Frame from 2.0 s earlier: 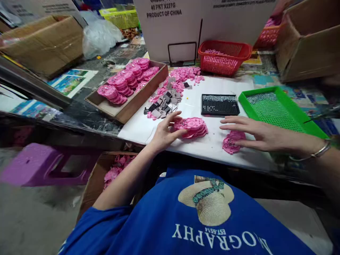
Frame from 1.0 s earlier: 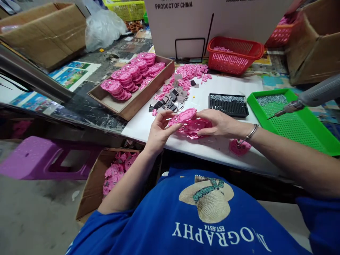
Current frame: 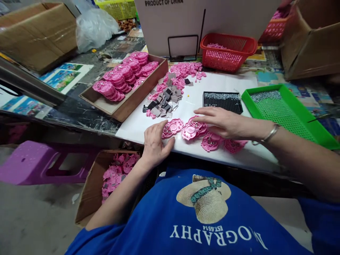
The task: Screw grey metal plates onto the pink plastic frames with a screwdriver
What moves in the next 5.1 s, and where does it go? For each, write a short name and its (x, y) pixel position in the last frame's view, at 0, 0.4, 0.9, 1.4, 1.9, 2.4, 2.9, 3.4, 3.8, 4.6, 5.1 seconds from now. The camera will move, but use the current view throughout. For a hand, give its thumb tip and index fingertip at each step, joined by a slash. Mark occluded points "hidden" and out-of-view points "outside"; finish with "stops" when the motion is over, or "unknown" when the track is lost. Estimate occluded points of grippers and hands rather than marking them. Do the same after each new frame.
pink plastic frame: (172, 127) (175, 126) (180, 121) (184, 123) (156, 122) (152, 127) (145, 130) (151, 132) (165, 134) (175, 129) (174, 128)
pink plastic frame: hidden hidden hidden hidden (175, 127) (175, 127) (175, 127) (183, 127) (188, 126) (192, 126) (189, 125)
pink plastic frame: hidden hidden (196, 130) (196, 130) (196, 130) (196, 126) (193, 128) hidden hidden (203, 132) (204, 132)
pink plastic frame: (194, 128) (195, 122) (260, 142) (259, 147) (255, 143) stops
left hand: (173, 138)/(169, 122) (179, 136)/(173, 120) (195, 138)/(194, 122) (185, 133)/(181, 115) (153, 132)/(148, 114) (148, 136)/(145, 119) (139, 138)/(139, 123) (140, 135)/(150, 124) (155, 132)/(173, 124) (171, 127)/(183, 116) (200, 145)/(209, 118)
right hand: (209, 128)/(194, 121) (205, 126)/(193, 114) (258, 155)/(264, 139) (254, 158)/(266, 146) (207, 140)/(199, 125) (202, 130)/(200, 122) (186, 138)/(199, 130) (173, 144)/(166, 134) (186, 140)/(180, 135) (224, 126)/(213, 116) (211, 157)/(218, 130)

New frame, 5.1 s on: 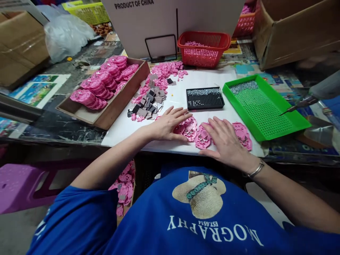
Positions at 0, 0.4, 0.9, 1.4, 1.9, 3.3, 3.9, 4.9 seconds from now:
pink plastic frame: (203, 136) (202, 132) (202, 130) stops
grey metal plate: hidden hidden hidden hidden hidden (157, 87) (157, 101) (239, 119)
left hand: (187, 142)/(193, 115) (183, 144)/(190, 119) (201, 148)/(206, 125) (202, 143)/(201, 121) (172, 115)/(171, 101) (147, 94)/(149, 93) (167, 105)/(167, 107) (202, 122)/(204, 117)
right hand: (199, 152)/(203, 125) (200, 145)/(197, 121) (219, 147)/(222, 125) (216, 143)/(215, 122) (241, 133)/(246, 111) (159, 86)/(165, 88) (170, 102)/(170, 104) (240, 122)/(234, 120)

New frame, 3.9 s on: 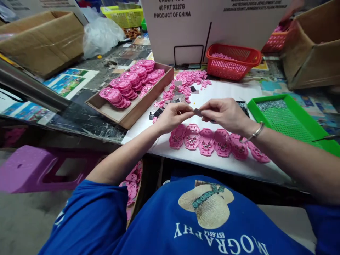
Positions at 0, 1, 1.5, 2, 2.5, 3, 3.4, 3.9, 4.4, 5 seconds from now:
grey metal plate: (197, 112) (299, 148) (272, 153) hidden hidden hidden hidden (266, 158) hidden hidden
grey metal plate: hidden hidden hidden hidden (183, 99) (175, 90) (186, 109) (204, 142) (225, 145) (247, 148)
grey metal plate: hidden hidden hidden hidden (174, 101) (171, 101) (180, 122) (195, 132) (211, 143) (214, 140)
left hand: (196, 114)/(194, 116) (237, 139)/(238, 134) (183, 99)/(183, 98) (176, 105)/(174, 101) (174, 98)/(166, 98) (178, 93)/(169, 96) (183, 116)/(182, 109) (207, 137)/(207, 129) (216, 141)/(213, 133) (219, 142)/(211, 137)
right hand: (199, 112)/(198, 114) (278, 145)/(268, 140) (263, 158)/(260, 152) (214, 124)/(211, 125) (183, 108)/(186, 107) (175, 99)/(175, 99) (188, 123)/(179, 117) (210, 146)/(204, 142) unknown

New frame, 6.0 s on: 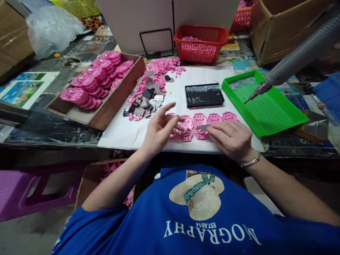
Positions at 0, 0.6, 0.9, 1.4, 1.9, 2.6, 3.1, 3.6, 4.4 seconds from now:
grey metal plate: hidden hidden hidden hidden (154, 90) (179, 127) (178, 130) (182, 131) (180, 133)
grey metal plate: hidden hidden hidden hidden hidden (150, 112) (159, 120) (166, 128) (171, 123)
left hand: (182, 118)/(177, 105) (140, 102)/(140, 100) (144, 105)/(145, 101) (140, 103)/(140, 103) (143, 112)/(138, 112) (153, 112)/(147, 115) (178, 131)/(179, 130) (167, 126)/(169, 116) (163, 126)/(159, 121)
right hand: (209, 133)/(207, 130) (195, 130)/(196, 128) (162, 109)/(159, 105) (156, 103)/(155, 100) (160, 93)/(158, 89) (183, 123)/(183, 123) (183, 132)/(178, 130) (188, 131)/(184, 128) (173, 125)/(170, 124)

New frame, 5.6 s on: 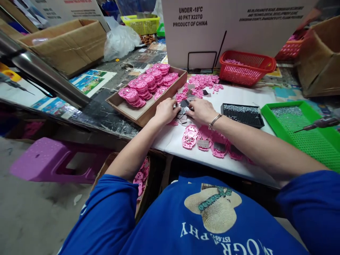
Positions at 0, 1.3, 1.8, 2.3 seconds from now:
grey metal plate: (185, 103) (189, 137) stops
grey electric screwdriver: (329, 120) (329, 120) (329, 120) outside
left hand: (179, 108)/(178, 105) (179, 126)/(173, 115) (179, 129)/(176, 118) (242, 158)/(248, 153)
right hand: (187, 111)/(189, 109) (191, 140)/(194, 138) (244, 129)/(244, 114) outside

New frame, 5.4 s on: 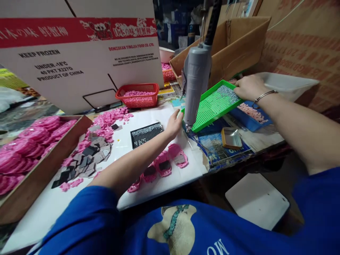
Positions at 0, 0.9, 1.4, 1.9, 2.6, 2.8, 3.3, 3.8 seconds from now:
green perforated plastic tray: (214, 106) (216, 105) (211, 119) (205, 133) (212, 135) (216, 136) (208, 118) (205, 124)
grey electric screwdriver: (195, 84) (195, 84) (195, 84) (195, 84) (199, 88) (191, 75) (170, 69) (160, 72)
right hand: (229, 89)/(232, 86) (238, 88)/(239, 88) (234, 122)/(233, 123) (217, 152)/(219, 154) (222, 157)/(227, 163) (225, 161)/(230, 166) (213, 141)/(218, 143) (209, 148)/(215, 151)

